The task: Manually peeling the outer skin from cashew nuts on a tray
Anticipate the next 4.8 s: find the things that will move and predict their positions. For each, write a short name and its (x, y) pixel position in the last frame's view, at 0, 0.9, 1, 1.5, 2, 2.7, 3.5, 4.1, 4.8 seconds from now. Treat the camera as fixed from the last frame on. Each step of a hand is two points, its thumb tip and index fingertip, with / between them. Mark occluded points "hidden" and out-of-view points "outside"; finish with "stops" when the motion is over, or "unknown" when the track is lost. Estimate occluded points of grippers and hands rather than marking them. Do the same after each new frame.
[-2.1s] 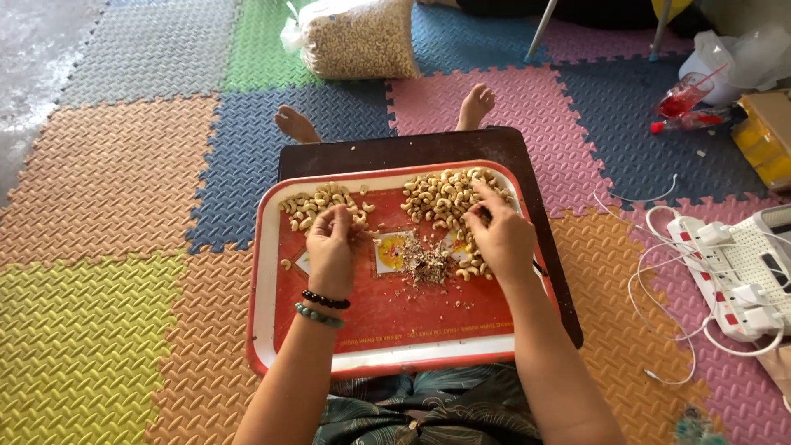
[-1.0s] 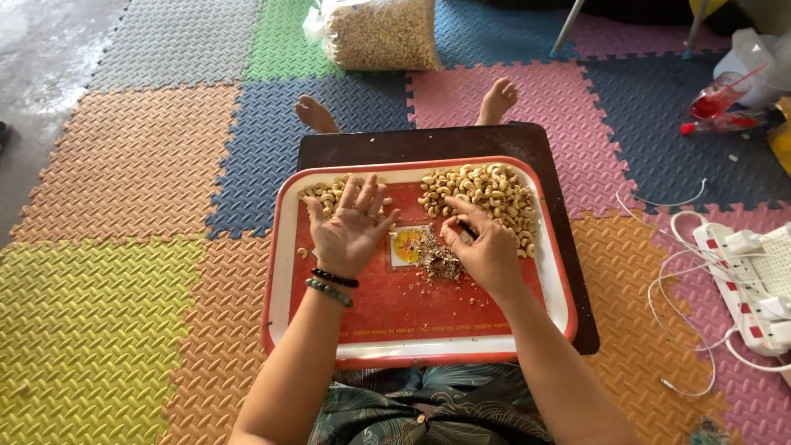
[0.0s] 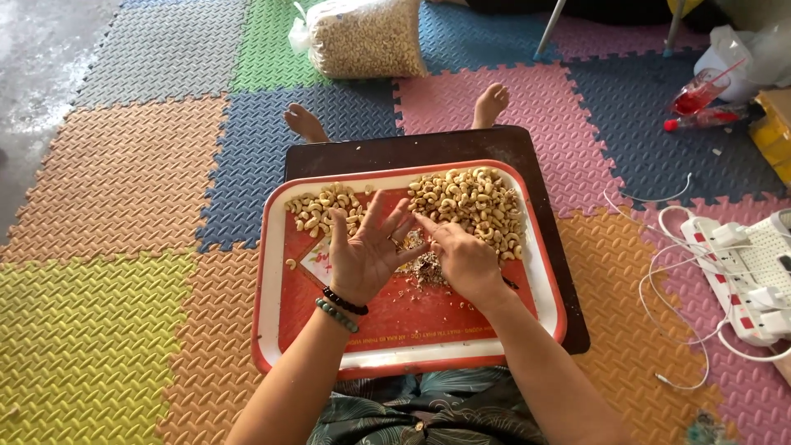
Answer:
small black peeling knife: (476, 257) (456, 244) (453, 244) (448, 246) (447, 252) (457, 238) (449, 253) stops
left hand: (329, 210)/(382, 189) (407, 235)/(415, 215) (415, 242)/(415, 218) (403, 227)/(409, 216) (405, 231)/(409, 215) (408, 231)/(411, 219) (402, 229)/(412, 222) (411, 233)/(416, 219) (411, 234)/(414, 222)
right hand: (433, 245)/(423, 217) (421, 238)/(435, 195) (420, 239)/(431, 196) (423, 239)/(414, 222) (419, 244)/(411, 232) (439, 225)/(427, 215) (421, 243)/(414, 230) stops

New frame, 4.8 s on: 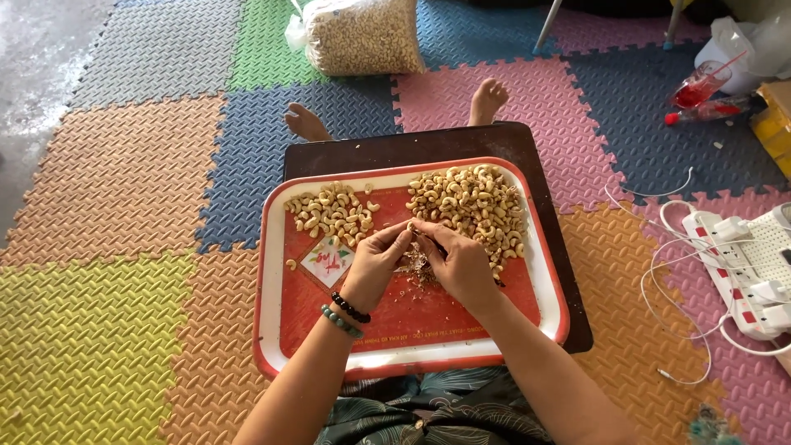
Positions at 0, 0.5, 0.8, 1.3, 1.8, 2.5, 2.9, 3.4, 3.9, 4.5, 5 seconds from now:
small black peeling knife: (449, 253) (446, 247) (448, 250) (466, 257) (453, 249) (494, 232) (479, 239) (453, 248) (443, 251) (450, 252) (456, 253)
cashew nut: (410, 227) (413, 228) (414, 230) (415, 231) (408, 232) (347, 212) hidden hidden hidden hidden hidden
left hand: (408, 233)/(411, 220) (410, 234)/(415, 222) (410, 236)/(414, 222) (413, 239)/(418, 227) (399, 231)/(409, 227) (356, 211)/(343, 207) (411, 243)/(407, 219) (408, 236)/(411, 227) (399, 232)/(402, 221) (403, 236)/(410, 225) (409, 238)/(405, 223)
right hand: (417, 238)/(411, 223) (422, 241)/(413, 223) (420, 240)/(413, 225) (425, 239)/(418, 231) (428, 236)/(418, 223) (466, 218)/(468, 184) (439, 230)/(435, 195) (418, 244)/(417, 204) (416, 243)/(407, 220) (420, 240)/(412, 226) (427, 239)/(420, 216)

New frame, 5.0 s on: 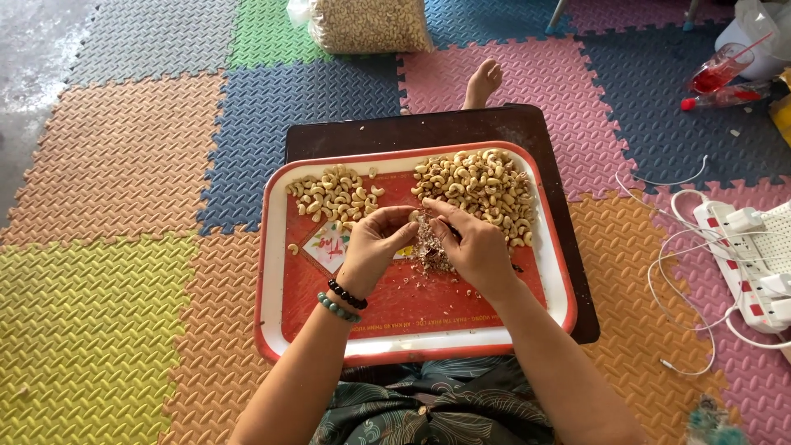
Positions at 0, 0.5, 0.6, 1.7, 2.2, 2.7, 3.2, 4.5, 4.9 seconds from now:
small black peeling knife: (462, 240) (458, 231) (456, 232) (470, 229) (480, 250) (477, 258) (465, 247) (453, 236) (451, 237)
left hand: (414, 224)/(411, 208) (406, 218)/(417, 208) (404, 217)/(417, 210) (418, 227)/(418, 212) (409, 218)/(409, 203) (418, 233)/(422, 196) (421, 234)/(420, 221) (405, 219)/(411, 205) (407, 219)/(415, 208)
right hand: (433, 225)/(426, 202) (432, 227)/(421, 212) (434, 225)/(425, 208) (434, 223)/(438, 177) (465, 205)/(449, 189) (463, 208)/(439, 205) (454, 193)/(436, 207) (426, 227)/(422, 202) (423, 230)/(417, 212)

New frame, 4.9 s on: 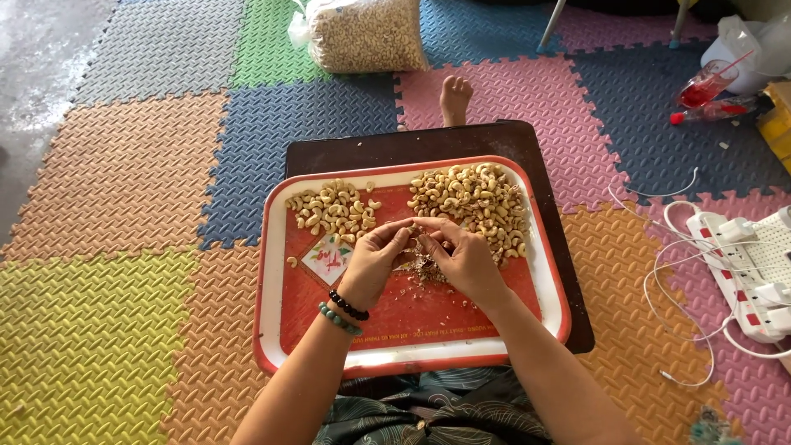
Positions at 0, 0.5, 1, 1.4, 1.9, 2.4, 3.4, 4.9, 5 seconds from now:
small black peeling knife: (447, 246) (465, 254) (451, 241) (447, 245) (449, 246) (501, 235) (478, 230) (452, 243) (452, 243)
left hand: (405, 229)/(412, 218) (407, 231)/(413, 222) (413, 237)/(409, 220) (407, 229)/(405, 222) (405, 231)/(412, 226) (371, 215)/(366, 195) (381, 222)/(381, 203) (406, 226)/(411, 225) (406, 226)/(411, 226)
right hand: (420, 239)/(414, 222) (425, 235)/(417, 221) (425, 232)/(419, 225) (422, 236)/(412, 226) (420, 236)/(413, 223) (470, 225)/(476, 184) (450, 225)/(455, 192) (424, 236)/(417, 220) (425, 236)/(418, 222)

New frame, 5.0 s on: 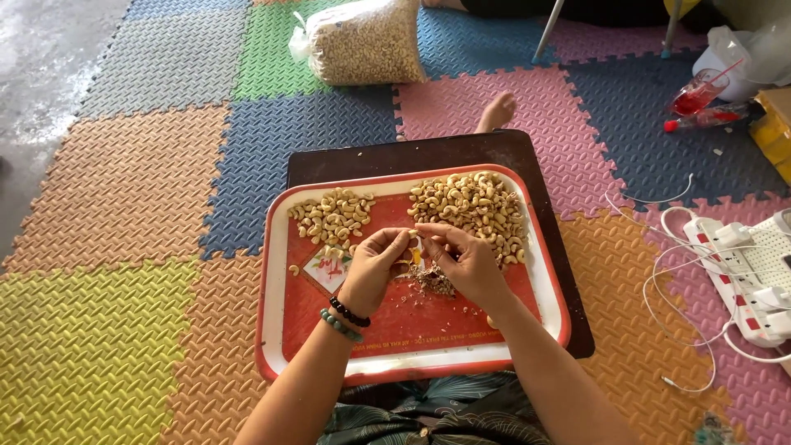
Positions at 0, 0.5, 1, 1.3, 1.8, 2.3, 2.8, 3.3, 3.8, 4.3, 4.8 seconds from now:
small black peeling knife: (451, 250) (448, 256) (453, 250) (452, 253) (460, 260) (459, 254) (451, 256) (490, 236) (499, 306) (445, 225) (441, 242)
cashew nut: (491, 321) (491, 321) (491, 321) (491, 321) (491, 321) (491, 321) (491, 321) (491, 321) (452, 277) (413, 233) (397, 224)
left hand: (405, 233)/(410, 232) (401, 230)/(408, 231) (404, 232)/(410, 230) (403, 230)/(409, 230) (401, 229)/(406, 236) (405, 234)/(409, 240) (408, 234)/(412, 231) (394, 226)/(397, 226) (420, 245)/(419, 231) (409, 237)/(413, 225) (390, 228)/(396, 215)
right hand: (424, 243)/(417, 229) (421, 240)/(410, 228) (426, 241)/(416, 225) (423, 244)/(413, 230) (428, 242)/(418, 232) (436, 236)/(422, 221) (425, 246)/(415, 232) (463, 225)/(465, 195) (479, 309)/(481, 302) (415, 233)/(422, 213) (414, 236)/(404, 221)

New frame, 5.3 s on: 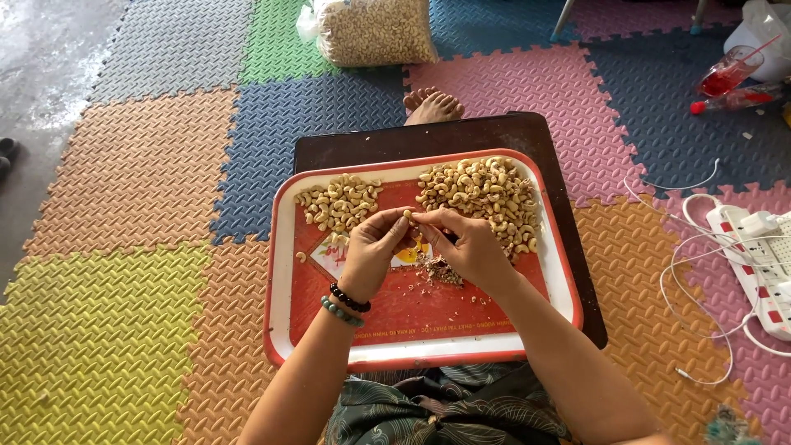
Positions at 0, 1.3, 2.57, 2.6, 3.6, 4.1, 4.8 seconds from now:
small black peeling knife: (450, 234) (457, 223) (452, 229) (452, 229) (526, 253) (457, 218) (464, 221)
cashew nut: hidden (426, 222) (410, 210) (410, 210) hidden hidden hidden
cashew nut: hidden hidden hidden hidden (481, 268) (426, 227) (424, 228)
left hand: (403, 220)/(408, 210) (418, 228)/(423, 215) (402, 217)/(403, 209) (402, 217)/(403, 209) (396, 214)/(393, 201) (419, 229)/(424, 217) (417, 227)/(422, 221)
right hand: (419, 229)/(411, 219) (423, 236)/(423, 194) (428, 220)/(420, 200) (427, 220)/(418, 201) (480, 253)/(470, 222) (427, 228)/(426, 178) (425, 234)/(435, 188)

